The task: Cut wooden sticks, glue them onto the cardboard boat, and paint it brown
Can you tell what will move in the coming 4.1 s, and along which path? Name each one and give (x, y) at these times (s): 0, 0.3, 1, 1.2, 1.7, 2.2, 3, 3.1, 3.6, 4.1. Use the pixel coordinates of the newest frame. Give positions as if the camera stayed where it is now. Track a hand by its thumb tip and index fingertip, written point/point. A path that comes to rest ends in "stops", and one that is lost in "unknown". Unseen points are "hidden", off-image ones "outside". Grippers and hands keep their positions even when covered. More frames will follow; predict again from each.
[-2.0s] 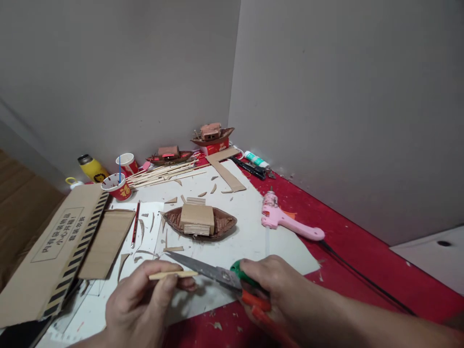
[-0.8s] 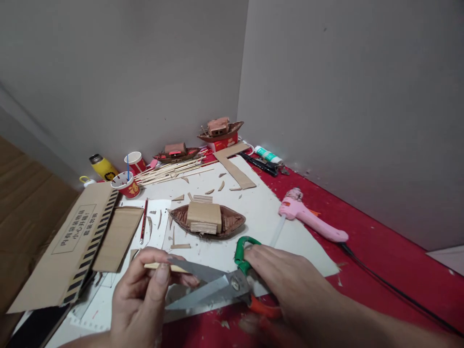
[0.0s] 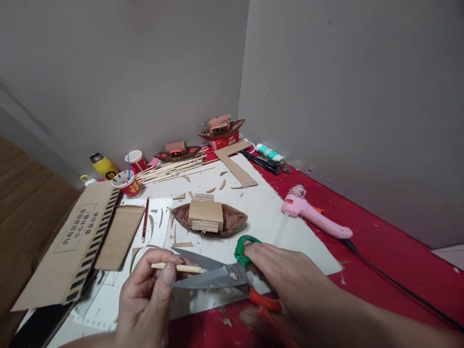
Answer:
scissors with green and orange handles: (245, 278) (245, 278) (246, 281) (244, 280) (245, 282) (249, 277) (227, 294) (226, 292) (227, 294) (225, 290)
short wooden stick: (177, 268) (178, 266) (180, 266) (178, 266) (184, 270) (157, 250) hidden hidden hidden hidden
left hand: (174, 263)/(175, 265) (174, 260)/(175, 262) (177, 260)/(177, 263) (178, 263)/(178, 267) (180, 265)/(182, 271) (153, 246)/(158, 245) (178, 220)/(180, 224) (180, 220)/(181, 225) (185, 219)/(185, 227) (185, 220)/(185, 227)
right hand: (241, 301)/(253, 281) (244, 301)/(255, 284) (243, 306)/(257, 292) (242, 308)/(257, 291) (243, 305)/(257, 291) (244, 294)/(268, 289) (257, 302)/(242, 295) (255, 301)/(241, 294) (244, 298)/(240, 294) (241, 291)/(240, 291)

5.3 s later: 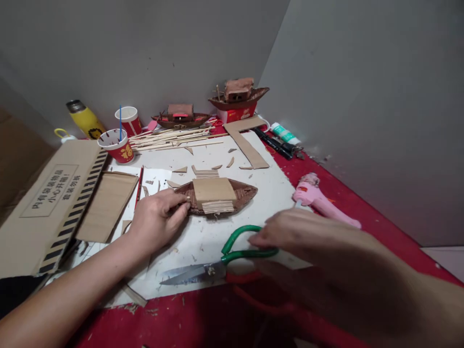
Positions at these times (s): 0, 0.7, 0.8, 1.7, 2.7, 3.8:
pink hot glue gun: (321, 201) (321, 201) (321, 201) (321, 201) (312, 194) (350, 222)
brown cardboard boat with unpainted roof: (215, 196) (195, 197) (195, 198) (193, 201) (209, 194) (208, 195)
left hand: (185, 204)/(191, 208) (174, 200)/(178, 183) (181, 213)/(182, 179) (183, 212)/(190, 202) (188, 212)/(191, 204) (181, 209)/(185, 197)
right hand: (251, 257)/(251, 256) (186, 201)/(193, 204) (187, 199)/(196, 204) (183, 203)/(189, 204) (307, 191)/(297, 178) (332, 249)/(276, 205)

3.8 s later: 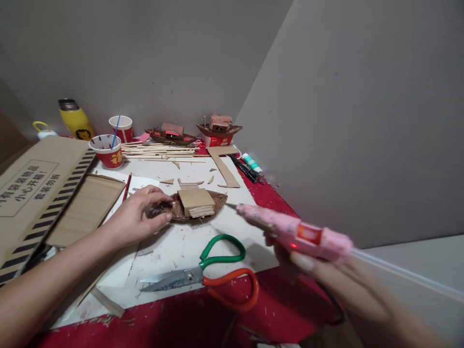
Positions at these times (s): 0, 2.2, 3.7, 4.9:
pink hot glue gun: (294, 232) (229, 239) (283, 199) hidden
brown cardboard boat with unpainted roof: (194, 205) (195, 203) (195, 203) (181, 210)
left hand: (172, 215)/(174, 205) (177, 220)/(179, 217) (173, 222)/(178, 213) (174, 227)/(178, 226)
right hand: (282, 243)/(248, 214) (214, 246)/(201, 232) (261, 206)/(255, 201) (178, 216)/(183, 220)

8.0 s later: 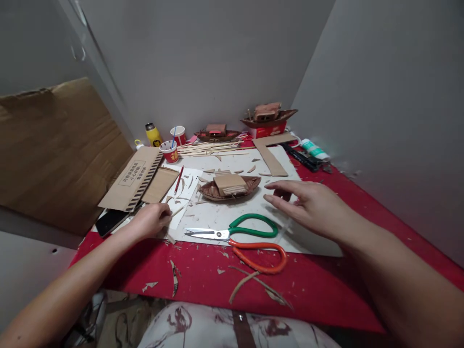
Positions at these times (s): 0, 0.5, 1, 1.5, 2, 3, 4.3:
long wooden stick: (174, 215) (199, 238) (233, 231) (215, 216) (225, 224) (216, 217) (174, 186)
left hand: (173, 220)/(171, 221) (210, 239)/(205, 234) (241, 232)/(231, 240) (224, 214)/(226, 224) (227, 223)/(230, 234) (216, 212)/(208, 230) (176, 181)/(178, 186)
right hand: (266, 196)/(261, 190) (251, 218)/(242, 216) (242, 222)/(266, 239) (268, 228)/(280, 255) (240, 234)/(251, 254) (232, 232)/(242, 244) (262, 250)/(255, 242)

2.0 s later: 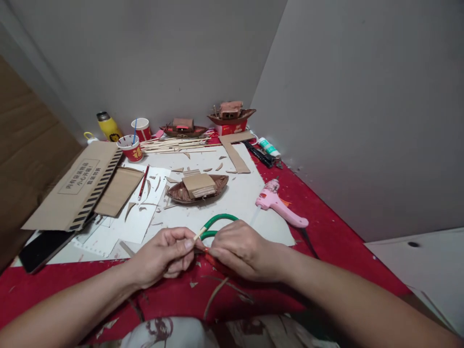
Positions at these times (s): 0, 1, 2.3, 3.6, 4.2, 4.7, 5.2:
long wooden stick: (194, 239) (184, 233) (126, 203) (125, 219) (130, 219) (135, 220) (139, 222)
left hand: (196, 238)/(200, 249) (183, 228)/(175, 249) (127, 197)/(134, 201) (119, 213)/(118, 212) (122, 214)/(123, 211) (130, 214)/(129, 213) (135, 217)/(134, 215)
right hand: (211, 252)/(224, 270) (202, 245)/(213, 255) (232, 256)/(225, 247) (211, 264)/(209, 240) (208, 266)/(214, 246) (211, 262)/(220, 253) (209, 263)/(214, 243)

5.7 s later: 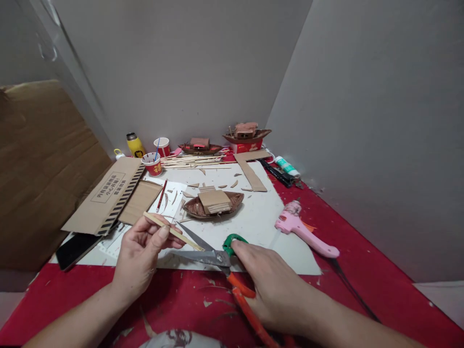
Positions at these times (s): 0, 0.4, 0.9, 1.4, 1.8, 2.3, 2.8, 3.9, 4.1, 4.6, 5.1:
scissors with green and orange handles: (228, 261) (228, 263) (231, 259) (230, 263) (216, 263) (208, 265) stops
long wooden stick: (173, 232) (166, 231) (168, 235) (169, 234) (131, 207) (188, 254) (196, 262) (169, 236) (165, 222) (161, 223) (153, 235)
thin wooden sliver: hidden hidden hidden hidden hidden hidden hidden (222, 246) (248, 241) (176, 288) hidden
left hand: (171, 227)/(169, 226) (163, 232)/(162, 228) (152, 225)/(151, 224) (151, 223)/(152, 224) (117, 191)/(115, 197) (182, 229)/(183, 232) (199, 245)/(201, 226) (180, 221)/(182, 211) (169, 208)/(170, 193) (167, 213)/(171, 214) (165, 211)/(166, 221)
right hand: (236, 283)/(232, 267) (238, 278)/(242, 275) (243, 269)/(241, 265) (234, 273)/(246, 272) (228, 277)/(231, 270) (202, 284)/(211, 302) (197, 305)/(215, 314) (245, 276)/(268, 311) (262, 288)/(285, 318) (200, 304)/(211, 318) (259, 282)/(247, 285)

